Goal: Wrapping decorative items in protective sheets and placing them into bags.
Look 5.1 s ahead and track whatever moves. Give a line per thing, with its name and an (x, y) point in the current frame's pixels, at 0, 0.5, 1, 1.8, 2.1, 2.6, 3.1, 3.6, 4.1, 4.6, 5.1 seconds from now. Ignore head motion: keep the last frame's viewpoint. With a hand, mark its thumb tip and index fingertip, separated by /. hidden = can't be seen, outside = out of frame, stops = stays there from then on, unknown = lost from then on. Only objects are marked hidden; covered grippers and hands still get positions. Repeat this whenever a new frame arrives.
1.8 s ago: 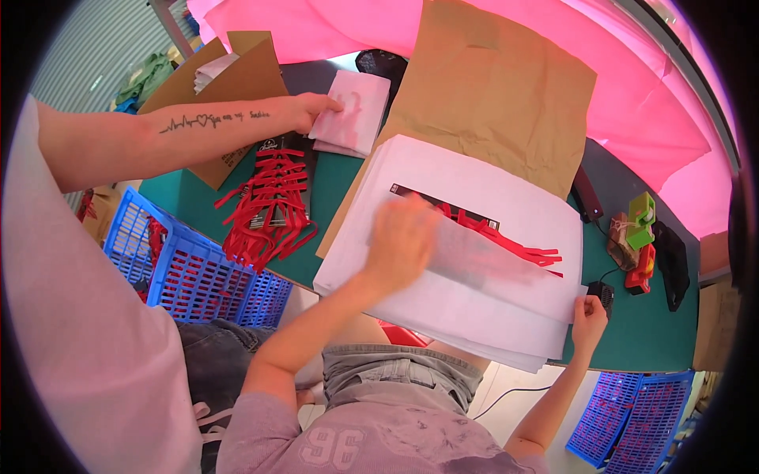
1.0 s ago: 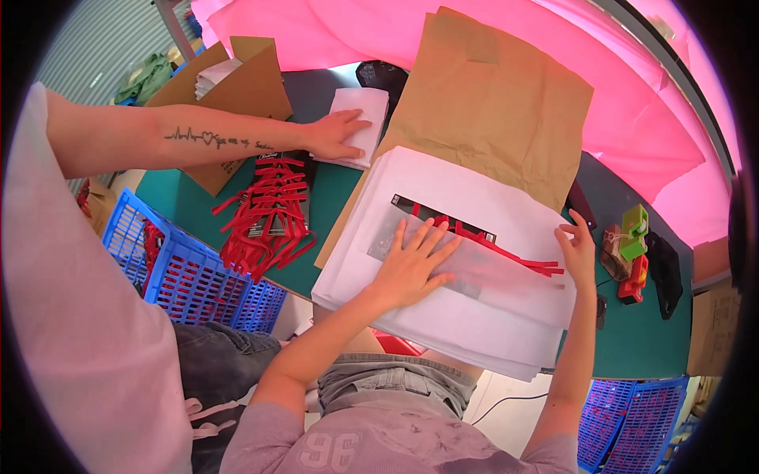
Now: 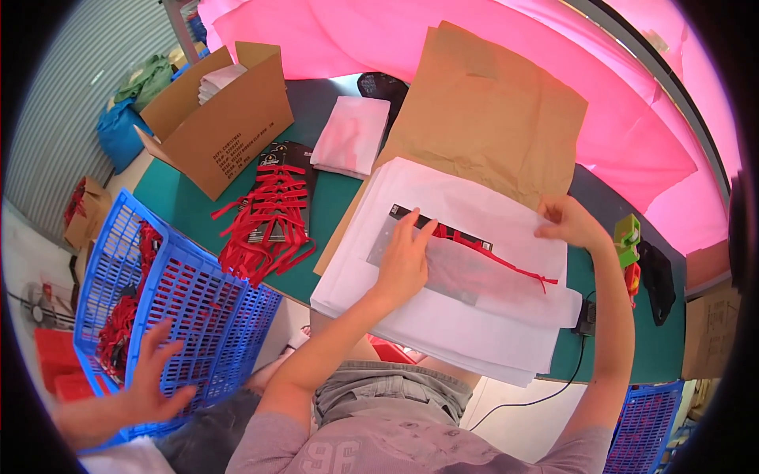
white tissue sheet: (465, 251) (464, 261) (482, 261) (483, 267) (478, 271) (473, 276) (464, 272) (459, 266) (477, 273) stops
left hand: (423, 257)/(438, 222) (419, 236)/(440, 199) (418, 248)/(413, 246) (424, 248)/(420, 243) (424, 249)/(423, 244) (422, 251)/(420, 247) (418, 274)/(417, 260) (227, 282)/(211, 283) (434, 278)/(439, 238) (415, 282)/(419, 237) (411, 282)/(416, 236)
right hand: (544, 234)/(548, 230) (541, 291)/(538, 282) (592, 260)/(588, 250) (585, 282)/(587, 277) (587, 277)/(596, 260) (565, 327)/(566, 317) (458, 291)/(457, 258) (461, 289)/(454, 264) (468, 297)/(458, 278) (633, 306)/(638, 303) (636, 297)/(632, 300)

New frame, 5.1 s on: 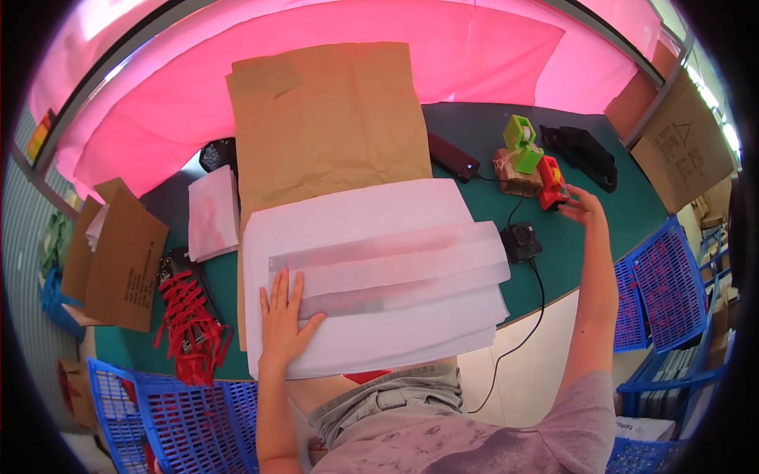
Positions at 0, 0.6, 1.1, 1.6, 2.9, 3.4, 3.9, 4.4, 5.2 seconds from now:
white tissue sheet: (379, 270) (327, 296) (289, 322) (314, 304) (348, 289) (248, 329) (238, 316) (267, 309) (154, 232)
left hand: (323, 315)/(302, 274) (327, 312)/(303, 273) (334, 308)/(304, 269) (339, 309)/(306, 268) (428, 282)/(406, 236) (277, 283)/(263, 261) (279, 296)/(267, 261) (283, 294)/(260, 262) (208, 225)/(205, 216)
right hand: (569, 187)/(568, 191) (524, 203)/(518, 198) (320, 287)/(323, 279) (404, 278)/(411, 275) (458, 187)/(439, 173) (277, 257)/(278, 258) (308, 265)/(292, 246) (320, 258)/(325, 240) (243, 191)/(247, 197)

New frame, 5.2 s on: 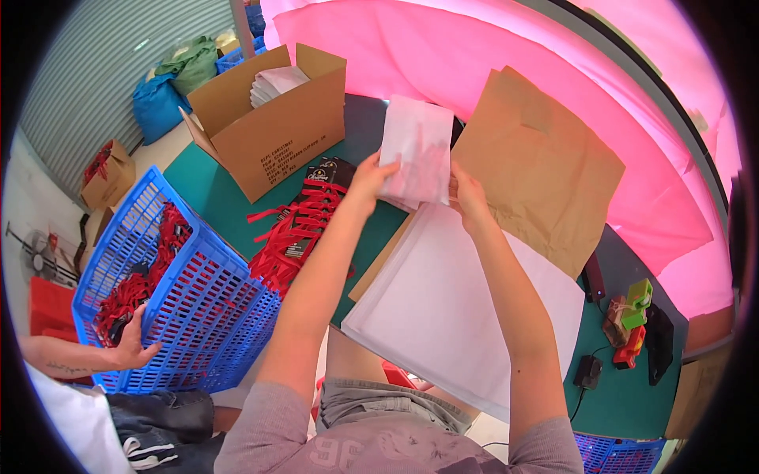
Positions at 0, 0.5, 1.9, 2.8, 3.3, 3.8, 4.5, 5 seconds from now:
black card with red ribbon bows: (311, 211) (325, 216) (339, 286) (437, 223) (432, 232) (423, 225) (485, 216) (447, 206)
left hand: (397, 169)/(396, 158) (337, 164)/(319, 156) (313, 114)/(309, 105) (389, 105)/(381, 81) (383, 126)/(379, 105) (386, 128)/(381, 109) (472, 163)/(473, 150) unknown
right hand: (454, 172)/(446, 177) (500, 250)/(493, 248) (435, 282)/(436, 262) (470, 237)/(469, 202) (479, 228)/(464, 224) (463, 263)/(477, 223) (427, 278)/(490, 227) (448, 279)/(510, 218)

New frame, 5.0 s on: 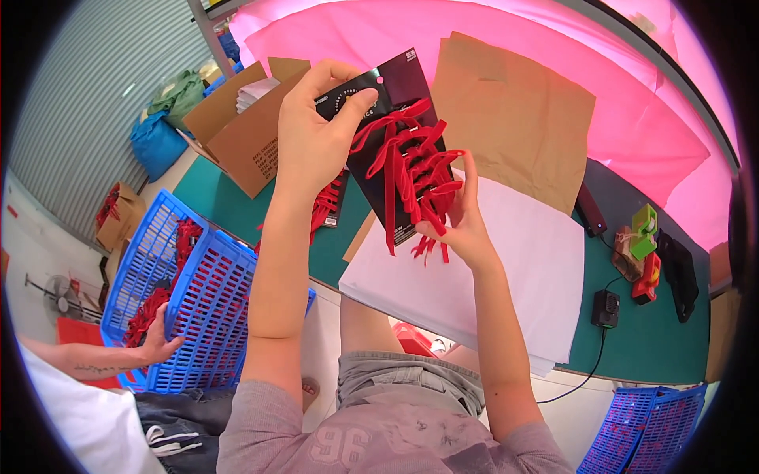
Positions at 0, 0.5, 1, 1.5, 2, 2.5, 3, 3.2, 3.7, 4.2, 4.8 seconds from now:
black card with red ribbon bows: (397, 148) (408, 146) (454, 211) (445, 241) (440, 239) stops
white tissue sheet: (468, 270) (468, 270) (468, 270) (468, 270) (468, 270) (464, 256) (464, 259) (466, 259) (471, 257) (482, 248) (480, 245)
right hand: (422, 219)/(468, 153) (401, 241)/(405, 198) (501, 249)/(501, 250) (499, 266)/(504, 273) (539, 297)/(546, 278) (510, 344)/(505, 334) (530, 328)/(527, 314) (546, 339)/(542, 323) (585, 320)/(586, 315) (577, 281)/(577, 284) (580, 270)/(586, 260)

